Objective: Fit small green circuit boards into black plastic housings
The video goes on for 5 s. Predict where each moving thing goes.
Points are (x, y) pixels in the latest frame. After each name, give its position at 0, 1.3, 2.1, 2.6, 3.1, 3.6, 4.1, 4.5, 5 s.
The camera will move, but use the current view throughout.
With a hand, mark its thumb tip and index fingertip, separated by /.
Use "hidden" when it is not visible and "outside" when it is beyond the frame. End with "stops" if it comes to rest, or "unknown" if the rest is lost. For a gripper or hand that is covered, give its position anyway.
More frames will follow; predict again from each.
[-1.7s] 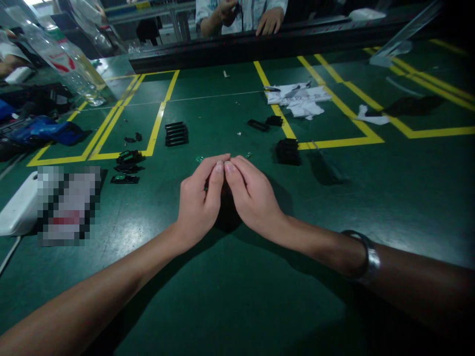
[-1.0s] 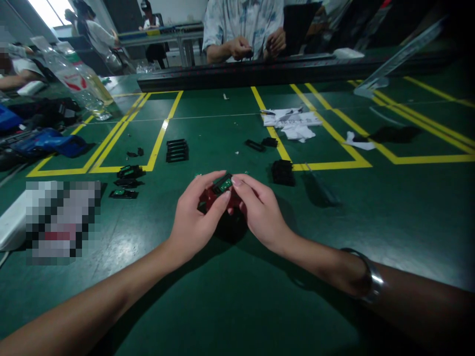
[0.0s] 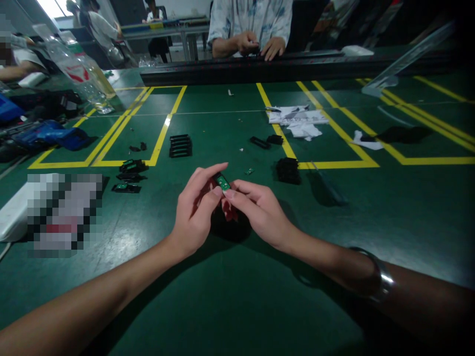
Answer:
small green circuit board: (223, 184) (224, 177) (221, 174) (234, 185) (237, 190) stops
black plastic housing: (222, 181) (224, 174) (220, 172) (232, 183) (236, 186) stops
left hand: (220, 186)/(229, 165) (228, 185)/(222, 167) (224, 177)/(222, 168) (239, 197)/(233, 177) (240, 202)/(235, 183) (241, 204)/(234, 186) (243, 205)/(232, 189) (239, 203)/(231, 188) (239, 203)/(230, 189)
right hand: (223, 190)/(228, 209) (225, 185)/(230, 202) (222, 190)/(226, 205) (235, 174)/(233, 200) (237, 172)/(233, 196) (237, 172)/(236, 195) (235, 173)/(234, 195) stops

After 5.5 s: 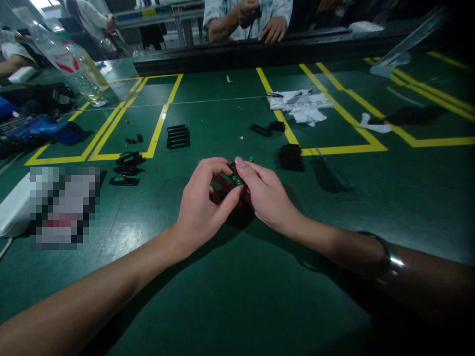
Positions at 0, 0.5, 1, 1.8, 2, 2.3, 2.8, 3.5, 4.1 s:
small green circuit board: (236, 180) (235, 179) (232, 178) (231, 171) (230, 169) (229, 168) (237, 173) (237, 177) (239, 177)
left hand: (239, 192)/(233, 175) (236, 187)/(236, 174) (233, 187)/(236, 175) (225, 178)/(238, 168) (224, 175)/(233, 170) (222, 175)/(230, 171) (235, 184)/(237, 174) (239, 187)/(238, 174) (238, 186)/(235, 176)

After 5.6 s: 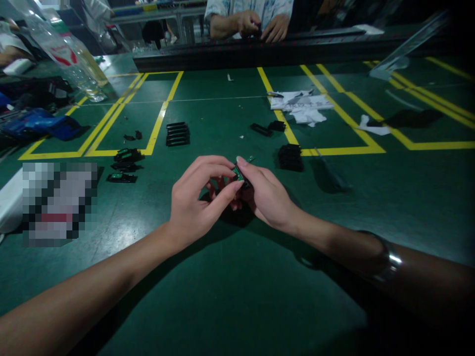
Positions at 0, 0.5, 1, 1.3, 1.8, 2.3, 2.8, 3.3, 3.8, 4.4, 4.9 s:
small green circuit board: (239, 175) (240, 175) (239, 175) (239, 176) (240, 176) (239, 175) (238, 178) (238, 178) (237, 178) (236, 177) (230, 169)
black plastic housing: (243, 178) (243, 178) (244, 179) (244, 179) (244, 179) (242, 176) (240, 174) (237, 175) (234, 173) (234, 174) (229, 168)
left hand: (238, 187)/(236, 177) (239, 187)/(235, 177) (238, 189)/(236, 178) (238, 189)/(235, 177) (238, 189)/(236, 178) (237, 189)/(238, 178) (237, 189)/(237, 177) (236, 187)/(237, 176) (230, 178)/(227, 168) (239, 186)/(237, 161) (237, 184)/(234, 153)
right hand: (235, 157)/(232, 188) (236, 156)/(232, 189) (235, 157)/(232, 189) (235, 157)/(229, 188) (234, 157)/(230, 188) (235, 157)/(234, 188) (238, 155)/(235, 191) (232, 162)/(233, 186) (233, 161)/(229, 187) (233, 161)/(217, 182) (245, 148)/(233, 176)

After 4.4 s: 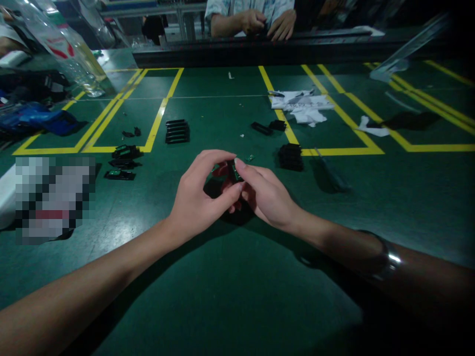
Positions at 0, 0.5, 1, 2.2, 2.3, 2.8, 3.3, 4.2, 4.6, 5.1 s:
small green circuit board: (237, 175) (231, 168) (229, 166) (232, 169) stops
black plastic housing: (235, 172) (230, 167) stops
left hand: (239, 185)/(238, 160) (238, 182)/(235, 151) (233, 183)/(234, 150) (233, 185)/(236, 156) (232, 185)/(237, 156) (234, 186)/(238, 157) stops
right hand: (234, 159)/(217, 180) (247, 146)/(234, 175) (232, 177)/(227, 159) (232, 179)/(228, 165) (232, 179)/(228, 165) (231, 179)/(230, 166) (231, 179)/(230, 166) (234, 179)/(229, 167) stops

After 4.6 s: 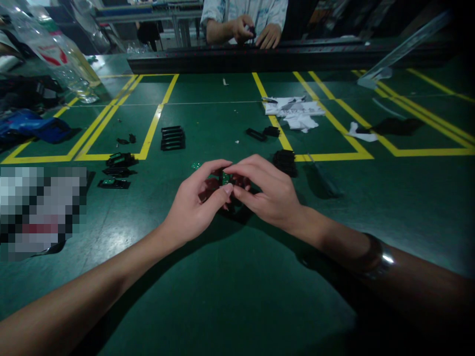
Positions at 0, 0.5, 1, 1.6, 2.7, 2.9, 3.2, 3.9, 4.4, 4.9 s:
left hand: (234, 187)/(233, 166) (234, 188)/(234, 167) (229, 182)/(232, 170) (229, 184)/(231, 164) (230, 182)/(230, 167) (231, 183)/(230, 168) (231, 182)/(230, 167) (232, 184)/(231, 171) (237, 190)/(237, 178) (237, 190)/(237, 179)
right hand: (229, 187)/(224, 176) (230, 188)/(223, 176) (228, 189)/(221, 179) (228, 190)/(221, 181) (228, 189)/(220, 180) (228, 189)/(220, 181) (228, 188)/(220, 180) (228, 189)/(222, 159) (224, 182)/(210, 173) (225, 180)/(210, 175)

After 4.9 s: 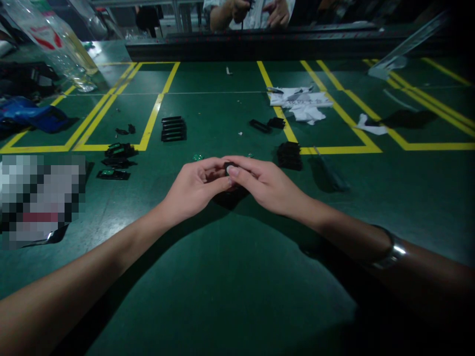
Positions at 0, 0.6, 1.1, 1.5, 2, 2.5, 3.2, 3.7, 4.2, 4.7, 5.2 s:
right hand: (227, 171)/(212, 166) (230, 165)/(212, 164) (230, 166)/(213, 166) (231, 165)/(214, 164) (230, 165)/(214, 163) (227, 175)/(213, 163) (226, 170)/(214, 164) (227, 173)/(215, 161) (222, 187)/(215, 166) stops

